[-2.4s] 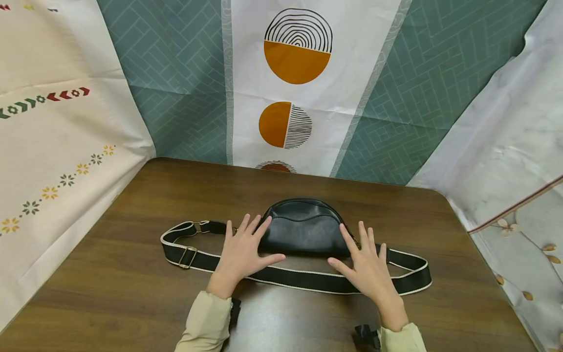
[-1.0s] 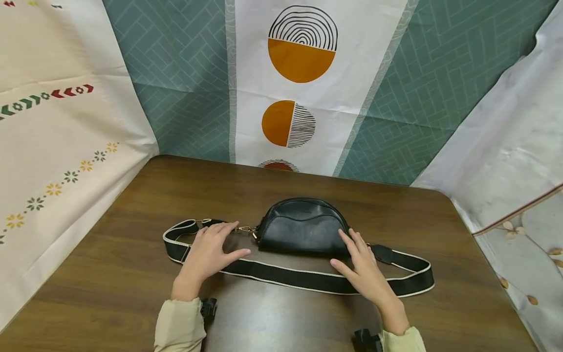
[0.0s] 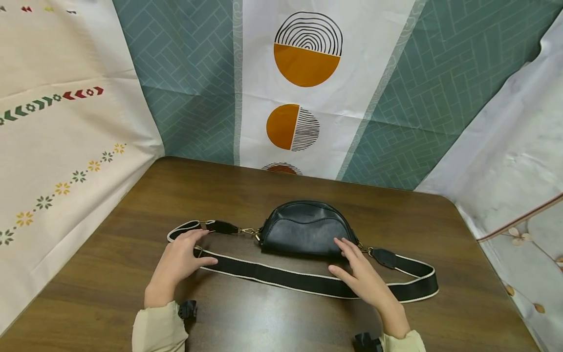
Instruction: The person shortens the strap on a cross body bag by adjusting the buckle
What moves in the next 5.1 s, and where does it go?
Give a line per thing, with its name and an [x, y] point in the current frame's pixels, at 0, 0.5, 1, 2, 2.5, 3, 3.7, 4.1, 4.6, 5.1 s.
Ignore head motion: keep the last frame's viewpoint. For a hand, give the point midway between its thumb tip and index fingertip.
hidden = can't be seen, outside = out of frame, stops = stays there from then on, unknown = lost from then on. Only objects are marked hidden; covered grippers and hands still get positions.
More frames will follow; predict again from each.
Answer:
black bag strap with white edges and buckle: [294, 280] [294, 280] [294, 280] [292, 282] [290, 274] [291, 273] [288, 271] [288, 272] [292, 274] [295, 266]
left hand: [208, 247] [198, 254] [193, 258] [198, 257] [213, 245] [231, 246] [259, 247] [272, 249] [282, 254] [287, 257]
right hand: [330, 253] [328, 255] [324, 256] [322, 258] [321, 259] [312, 260] [294, 257] [282, 251] [282, 255] [298, 264]

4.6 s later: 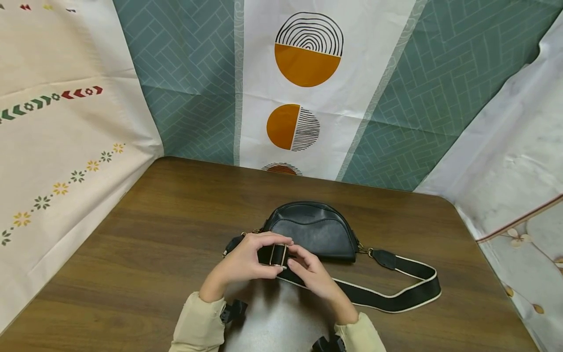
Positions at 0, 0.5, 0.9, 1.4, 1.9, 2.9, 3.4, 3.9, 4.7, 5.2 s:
black bag strap with white edges and buckle: [292, 275] [296, 266] [301, 267] [300, 265] [298, 264] [302, 269] stops
left hand: [283, 255] [288, 258] [291, 260] [291, 261] [289, 261] [295, 265] [290, 263] stops
right hand: [282, 256] [299, 265] stops

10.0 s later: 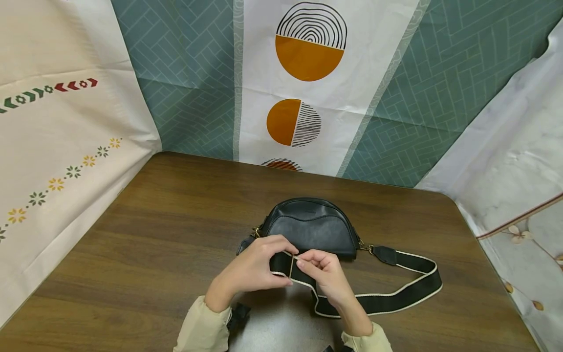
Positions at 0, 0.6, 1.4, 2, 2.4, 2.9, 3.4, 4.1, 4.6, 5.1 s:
right hand: [295, 265] [296, 264] [301, 265] [295, 266] [298, 267] [309, 272] [302, 271] [302, 271] [306, 275] [302, 271]

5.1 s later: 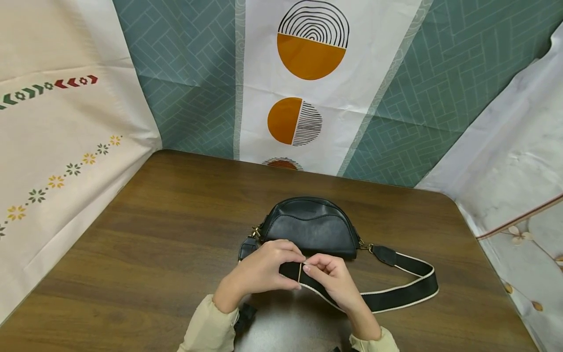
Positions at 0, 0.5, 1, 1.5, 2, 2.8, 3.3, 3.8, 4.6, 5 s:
black bag strap with white edges and buckle: [309, 280] [307, 278] [308, 274] [310, 277] [310, 277] [309, 272] [310, 276] [311, 272] [315, 266] [314, 264]
left hand: [301, 276] [299, 275] [298, 273] [304, 275] [303, 273] [299, 271] [305, 274] [307, 270] [314, 262] [305, 256]

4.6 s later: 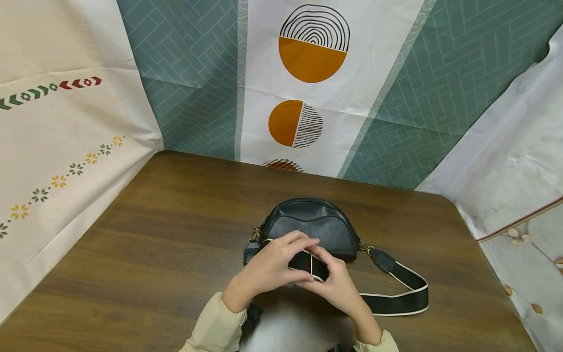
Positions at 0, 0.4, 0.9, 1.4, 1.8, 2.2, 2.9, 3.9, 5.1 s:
black bag strap with white edges and buckle: [315, 267] [314, 265] [314, 262] [318, 257] [320, 255] [322, 253] [325, 250] [327, 250] [328, 258]
left hand: [314, 262] [305, 256] [299, 253] [289, 250] [283, 252] [279, 259] [273, 274] [276, 273] [281, 253]
right hand: [297, 266] [300, 266] [306, 265] [312, 262] [315, 260] [318, 258] [322, 255] [327, 251] [326, 266]

